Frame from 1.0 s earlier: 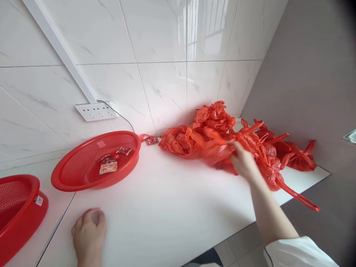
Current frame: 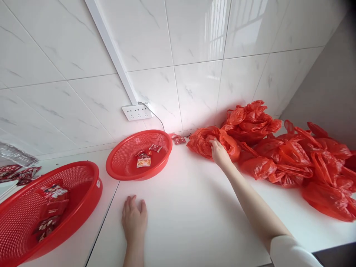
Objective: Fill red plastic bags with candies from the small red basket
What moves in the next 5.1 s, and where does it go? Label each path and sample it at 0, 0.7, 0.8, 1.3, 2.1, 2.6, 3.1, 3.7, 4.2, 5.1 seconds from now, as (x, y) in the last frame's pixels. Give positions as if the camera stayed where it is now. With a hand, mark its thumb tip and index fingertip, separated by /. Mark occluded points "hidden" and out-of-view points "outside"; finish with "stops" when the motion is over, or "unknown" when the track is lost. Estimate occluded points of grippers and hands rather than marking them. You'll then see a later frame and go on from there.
red plastic bag: (211, 141) (181, 155) (178, 168) (166, 193) (179, 208) (185, 210) (173, 206) (169, 200) (160, 200) (160, 200)
red plastic basket: (139, 155) (139, 155) (139, 155) (139, 155) (139, 155) (139, 155) (139, 155) (139, 155) (136, 154) (150, 149)
white and orange candy packet: (144, 162) (144, 162) (144, 162) (144, 162) (144, 162) (144, 162) (144, 162) (144, 162) (138, 160) (147, 171)
dark red candy packet: hidden hidden hidden hidden hidden hidden hidden hidden (135, 152) (160, 172)
red and white candy packet: (155, 148) (155, 148) (155, 148) (155, 148) (155, 148) (155, 148) (155, 148) (155, 148) (149, 139) (179, 162)
left hand: (142, 199)/(136, 196) (154, 181)/(153, 172) (168, 175)/(172, 170) (162, 187)/(165, 187) (157, 222)/(162, 198) (186, 206)/(186, 223) (162, 216)/(170, 187) (143, 185)/(146, 179) (144, 183)/(145, 181) (155, 186)/(160, 179)
right hand: (214, 149)/(210, 143) (193, 166)/(190, 164) (187, 183)/(184, 179) (211, 177)/(211, 176) (206, 194)/(201, 181) (193, 199)/(188, 201) (190, 195)/(185, 189) (190, 210)/(181, 183) (181, 186)/(177, 175) (166, 191)/(158, 180)

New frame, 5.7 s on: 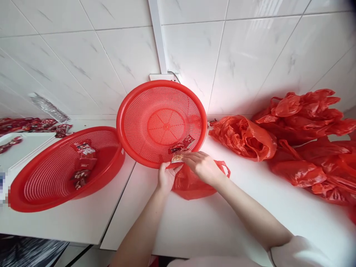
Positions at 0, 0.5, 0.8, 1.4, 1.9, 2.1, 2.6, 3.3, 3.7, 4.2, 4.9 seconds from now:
red plastic basket: (162, 125) (162, 124) (162, 121) (182, 122) (183, 123) (186, 122) (169, 119) (191, 122) (177, 120) (174, 119) (174, 117)
white and orange candy packet: (177, 158) (207, 132) (205, 147) (196, 181) stops
dark red candy packet: (176, 150) (177, 150) (174, 151) (182, 155) (180, 156) (181, 163) (203, 186) stops
red candy packet: hidden hidden hidden (186, 147) (184, 145) (186, 146) (174, 144) (201, 144) (201, 147) (201, 176) (201, 176)
red and white candy packet: (187, 141) (188, 140) (187, 141) (201, 146) (197, 143) (197, 142) (184, 138) (194, 142) (188, 141) (189, 140) (194, 146)
small dark wrapped candy: hidden hidden hidden hidden hidden hidden hidden (182, 153) (176, 152) (175, 152) (188, 167)
left hand: (170, 161)/(175, 156) (171, 160)/(172, 156) (174, 161)/(174, 155) (180, 165)/(181, 160) (179, 165)/(181, 158) (179, 165)/(182, 160) (172, 162)/(171, 156) (183, 167)/(183, 160) (176, 164)/(176, 157) stops
right hand: (188, 163)/(182, 161) (210, 136)/(207, 133) (202, 150)/(200, 151) (184, 170)/(181, 152) (183, 173)/(181, 155) (184, 175)/(178, 164) (202, 153)/(206, 157) (201, 141)/(197, 140) (198, 149)/(199, 142) (196, 164)/(199, 158) (193, 155)/(189, 150)

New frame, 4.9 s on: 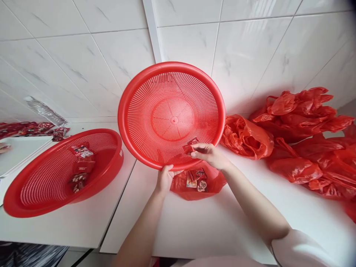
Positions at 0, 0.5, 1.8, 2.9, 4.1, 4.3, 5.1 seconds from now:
red plastic basket: (171, 117) (168, 117) (164, 118) (201, 93) (21, 244) (16, 246) (66, 182)
red plastic basket: (64, 173) (64, 173) (64, 173) (59, 173) (156, 138) (170, 133) (170, 133)
red and white candy packet: (192, 146) (192, 143) (197, 157) (210, 171) stops
small dark wrapped candy: (186, 167) (197, 179) hidden hidden hidden hidden hidden
left hand: (173, 163)/(174, 155) (173, 163)/(173, 154) (169, 161)/(171, 159) (130, 162)/(108, 164) unknown
right hand: (191, 155)/(187, 150) (193, 151)/(189, 154) (198, 157)/(188, 147) (224, 134)/(227, 127) (151, 203)/(148, 191) (122, 211)/(119, 198) (158, 183)/(148, 175)

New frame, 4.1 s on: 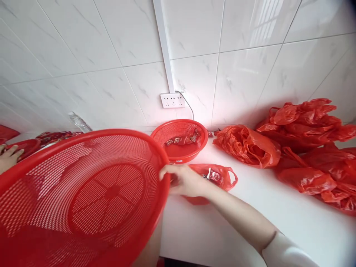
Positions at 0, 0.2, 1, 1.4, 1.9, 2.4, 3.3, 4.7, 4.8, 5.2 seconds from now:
red plastic bag: (211, 182) (211, 182) (211, 182) (203, 183) (204, 180) (212, 172) (201, 166) (201, 175) (203, 178) (198, 174)
red plastic basket: (89, 200) (73, 213) (100, 175) stops
red plastic basket: (170, 142) (179, 139) stops
right hand: (162, 195)/(160, 185) (138, 203)/(136, 192) (168, 183)/(159, 175) (241, 181)/(240, 178) (239, 176)/(231, 177) (235, 148)/(231, 142) (227, 138)/(220, 132) (212, 154)/(209, 155) (214, 148)/(207, 148) (205, 157)/(199, 155)

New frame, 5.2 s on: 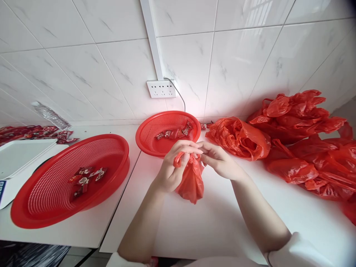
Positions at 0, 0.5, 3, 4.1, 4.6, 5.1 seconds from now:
red plastic bag: (190, 178) (187, 173) outside stops
red plastic bag: hidden hidden hidden (213, 145) (185, 161) (197, 175)
left hand: (188, 155)/(203, 155) (164, 142)/(163, 164) (241, 254)/(238, 250) unknown
right hand: (198, 156)/(191, 153) (245, 126)/(230, 131) (308, 133)/(299, 131) (232, 156)/(219, 148) (224, 154)/(223, 148) (215, 149)/(205, 146)

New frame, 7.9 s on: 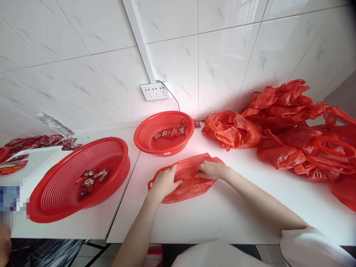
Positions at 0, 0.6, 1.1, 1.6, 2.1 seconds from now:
red plastic bag: (186, 179) (189, 175) (186, 171) (184, 174) (185, 171)
left hand: (179, 180)/(179, 168) (181, 187)/(184, 167) (166, 149)/(169, 153) (162, 154)/(167, 154) (164, 155)/(170, 158)
right hand: (198, 174)/(201, 175) (202, 179)/(190, 163) (195, 173)/(191, 159) (195, 167)/(189, 164) (190, 148)/(191, 151)

